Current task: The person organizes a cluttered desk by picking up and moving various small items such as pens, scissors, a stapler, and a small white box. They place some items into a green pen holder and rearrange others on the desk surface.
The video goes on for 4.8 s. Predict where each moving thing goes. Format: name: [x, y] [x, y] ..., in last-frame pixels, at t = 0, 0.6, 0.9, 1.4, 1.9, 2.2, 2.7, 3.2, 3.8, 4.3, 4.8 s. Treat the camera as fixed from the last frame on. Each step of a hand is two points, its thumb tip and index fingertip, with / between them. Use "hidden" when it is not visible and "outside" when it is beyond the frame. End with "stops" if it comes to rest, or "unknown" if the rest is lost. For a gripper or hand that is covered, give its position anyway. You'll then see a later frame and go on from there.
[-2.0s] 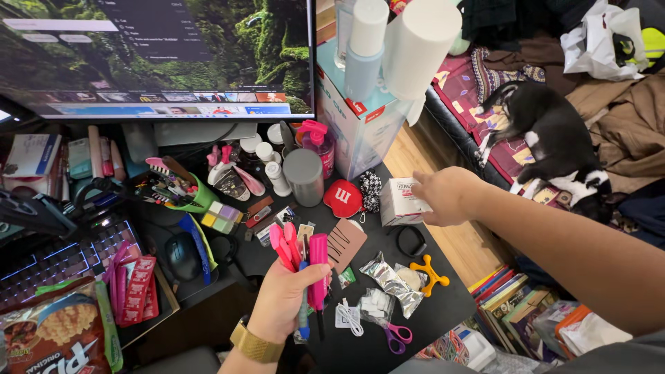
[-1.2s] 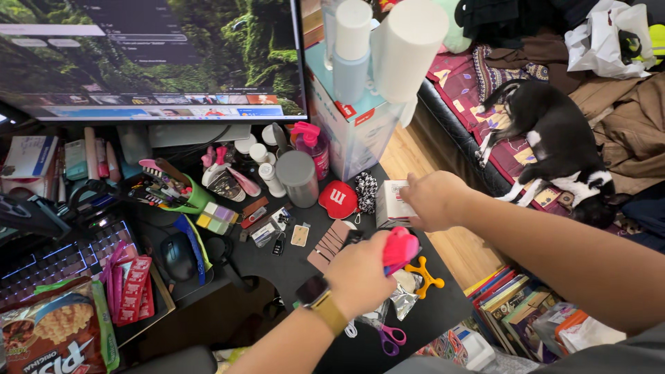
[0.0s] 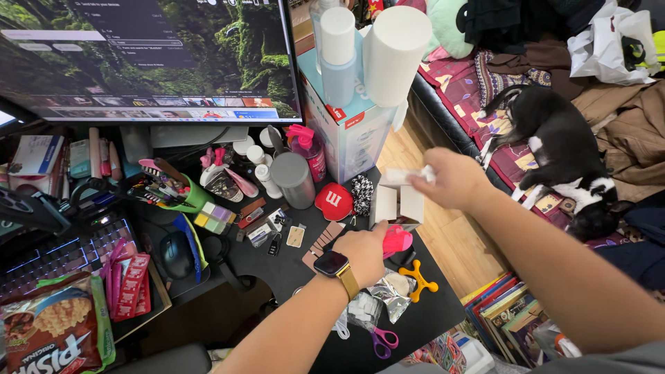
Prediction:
bunch of pink and blue pens: [395, 241] [396, 236] [396, 236] [360, 246] [171, 348] outside outside [151, 355] [226, 322] [252, 321] [238, 316]
small white medicine box: [397, 204] [396, 202] [396, 201] [386, 202] [386, 202] [386, 202] [386, 202] [371, 210] [387, 208] [388, 207] [376, 218]
white medicine strip: [407, 176] [413, 208] [418, 196] [416, 190] [253, 248] [210, 222] [191, 241] stops
left hand: [375, 264]/[380, 225] [376, 254]/[382, 229] [376, 253]/[382, 226] [356, 277]/[351, 231] [193, 357]/[177, 315] outside/[142, 355] outside/[132, 349] [163, 369]/[173, 324] [248, 333]/[250, 292] [276, 327]/[274, 291] [258, 328]/[265, 299]
right hand: [410, 181]/[429, 172] [409, 211]/[409, 198] [410, 195]/[402, 196] [406, 198]/[396, 197] [233, 251]/[230, 255] [198, 235]/[208, 238] [182, 254]/[185, 225] [359, 221]/[362, 186] [390, 221]/[383, 190] [388, 227]/[388, 188] [356, 325]/[365, 296]

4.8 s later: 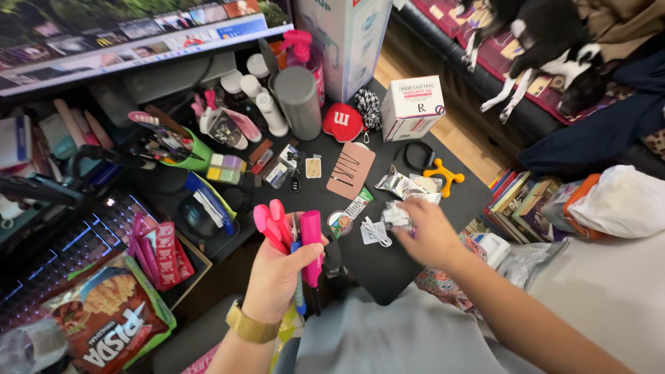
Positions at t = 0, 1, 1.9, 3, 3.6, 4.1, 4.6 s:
bunch of pink and blue pens: [294, 244] [283, 243] [279, 249] [309, 256] [315, 248] [274, 248] [285, 246]
clear bag of white pieces: [396, 215] [381, 215] [381, 184] [339, 260] [325, 265] [280, 261] [293, 259]
orange four-legged massager: [444, 177] [444, 177] [444, 177] [444, 177] [444, 177] [429, 179] [422, 184]
left hand: [318, 247]/[313, 223] [302, 243]/[301, 228] [299, 248]/[297, 235] [305, 255]/[335, 237] [317, 264]/[337, 241] [264, 260]/[295, 237] [279, 255]/[308, 237]
right hand: [397, 233]/[398, 205] [381, 234]/[387, 204] [389, 180]/[377, 174] [338, 270]/[332, 244] [342, 273]/[335, 215] [433, 189]/[430, 170] [431, 190]/[425, 178]

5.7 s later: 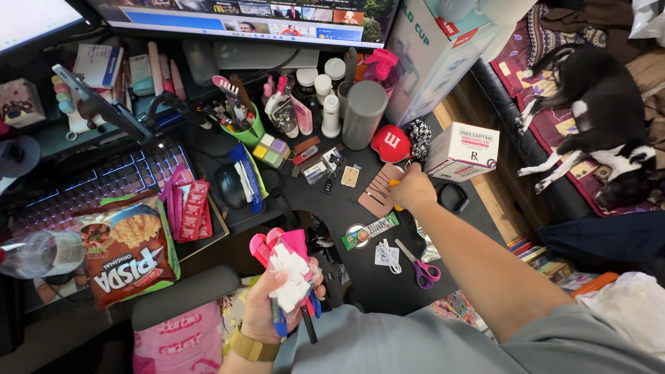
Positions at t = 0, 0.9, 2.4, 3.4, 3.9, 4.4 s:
bunch of pink and blue pens: [285, 265] [289, 266] [279, 265] [276, 269] [276, 270] [250, 266]
clear bag of white pieces: [291, 276] [295, 277] [284, 274] [282, 278] [282, 281] [260, 280]
orange four-legged massager: [396, 185] [413, 180] stops
small flat white packet: [383, 256] [383, 256] hidden [383, 256] [373, 239] [305, 181]
silver foil pack: [428, 245] [417, 251] [430, 222] stops
left hand: [280, 272]/[306, 257] [286, 272]/[308, 254] [275, 270]/[301, 258] [271, 275]/[298, 264] [272, 276]/[300, 266] [247, 275]/[281, 264]
right hand: [392, 189]/[408, 177] [404, 215]/[410, 212] [388, 258]/[386, 240] [396, 263]/[389, 240] [375, 238]/[375, 227] [312, 185]/[317, 183]

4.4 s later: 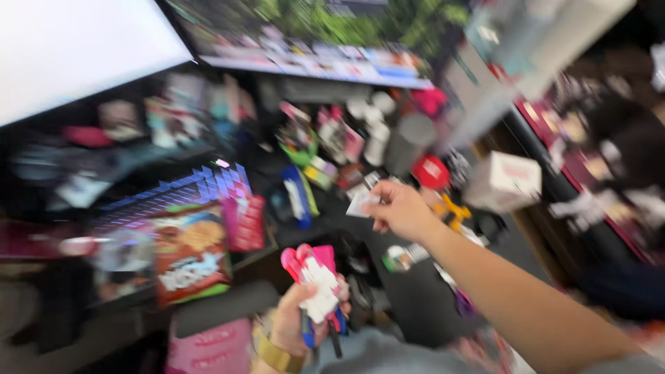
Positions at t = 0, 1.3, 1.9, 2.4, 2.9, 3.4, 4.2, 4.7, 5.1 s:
bunch of pink and blue pens: [312, 275] hidden hidden [136, 350] [230, 308] [352, 279] [378, 291] [376, 283] [384, 278]
clear bag of white pieces: [320, 289] hidden hidden [154, 349] [240, 323] [359, 288] [383, 300] [382, 292] [390, 286]
small flat white packet: [362, 203] outside hidden hidden hidden hidden hidden hidden hidden
green coffee stick sachet: [403, 257] [403, 257] [403, 257] [403, 257] [403, 257] [403, 257] [436, 221] [415, 242] [442, 219]
pink card of hairpins: [426, 217] [426, 217] [426, 217] [426, 217] [426, 217] [426, 217] [426, 217] [425, 224] [418, 241]
right hand: [365, 208]/[369, 207] outside outside [17, 245]/[25, 223] [320, 288]/[306, 259] [445, 301]/[440, 276] [426, 236]/[430, 235] [415, 255]/[423, 250] [431, 233]/[444, 215]

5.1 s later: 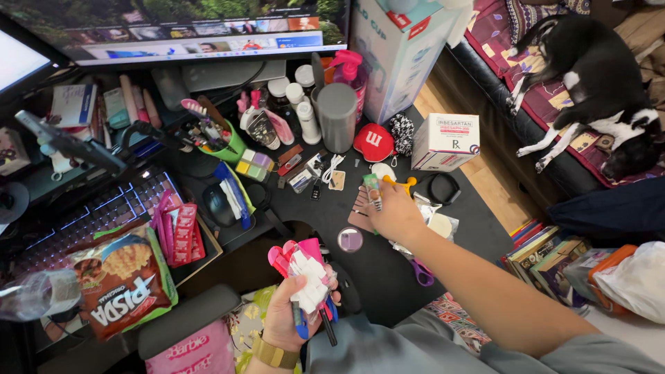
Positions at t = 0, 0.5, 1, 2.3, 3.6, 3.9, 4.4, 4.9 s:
bunch of pink and blue pens: [302, 274] [341, 244] [353, 236] [432, 166] [410, 192] [428, 205] [507, 258] [479, 276]
small white medicine box: [446, 142] [446, 142] [446, 142] [439, 147] [440, 159] [446, 156] [466, 149] [475, 152]
clear bag of white pieces: [310, 283] [345, 256] [354, 247] [446, 171] [424, 191] [442, 197] [518, 239] [497, 258]
green coffee stick sachet: [373, 191] [390, 205] stops
left hand: [301, 276]/[324, 264] [339, 248]/[366, 246] [349, 235]/[377, 238] [443, 166]/[442, 155] [420, 189]/[417, 173] [442, 196]/[427, 182] [522, 241]/[494, 226] [498, 264]/[471, 244]
right hand: [368, 207]/[381, 183] [453, 230]/[458, 220] [531, 282]/[529, 274] [469, 147]/[458, 99] [470, 166]/[432, 128] [484, 159]/[453, 124] [520, 173]/[498, 157] [522, 178]/[499, 162]

